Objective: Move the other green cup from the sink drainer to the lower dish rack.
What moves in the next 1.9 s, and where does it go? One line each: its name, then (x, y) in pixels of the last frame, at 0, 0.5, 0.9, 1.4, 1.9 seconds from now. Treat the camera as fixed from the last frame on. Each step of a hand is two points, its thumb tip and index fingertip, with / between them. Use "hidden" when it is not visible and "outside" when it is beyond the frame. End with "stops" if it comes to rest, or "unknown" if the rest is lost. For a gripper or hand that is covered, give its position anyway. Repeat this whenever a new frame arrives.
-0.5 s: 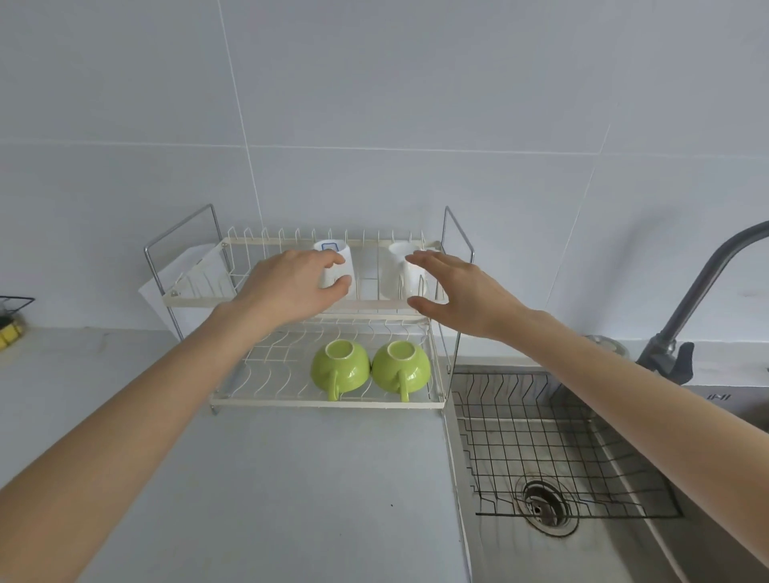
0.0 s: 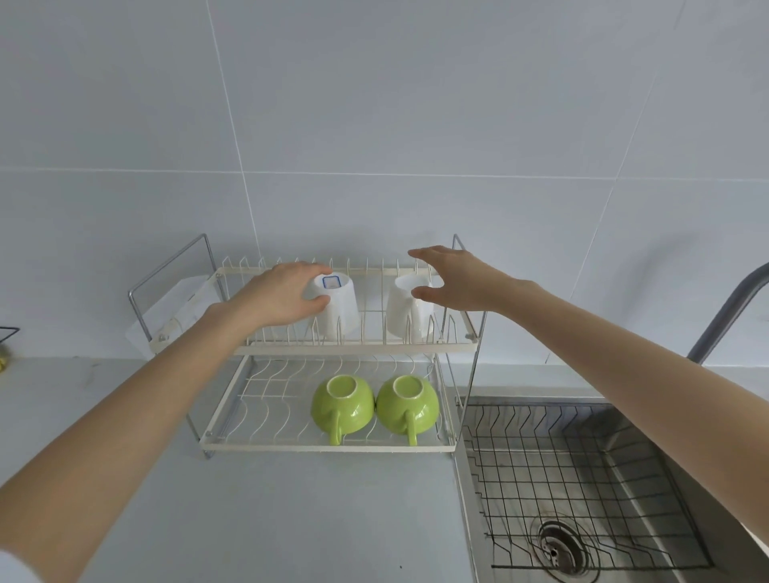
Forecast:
white mug with blue mark: (336, 305) (338, 304) (353, 302) (361, 303) (362, 303)
left hand: (325, 296)/(330, 267) (334, 305)/(344, 268) (352, 301)/(361, 269) stops
right hand: (412, 289)/(407, 249) (399, 298)/(396, 268) stops

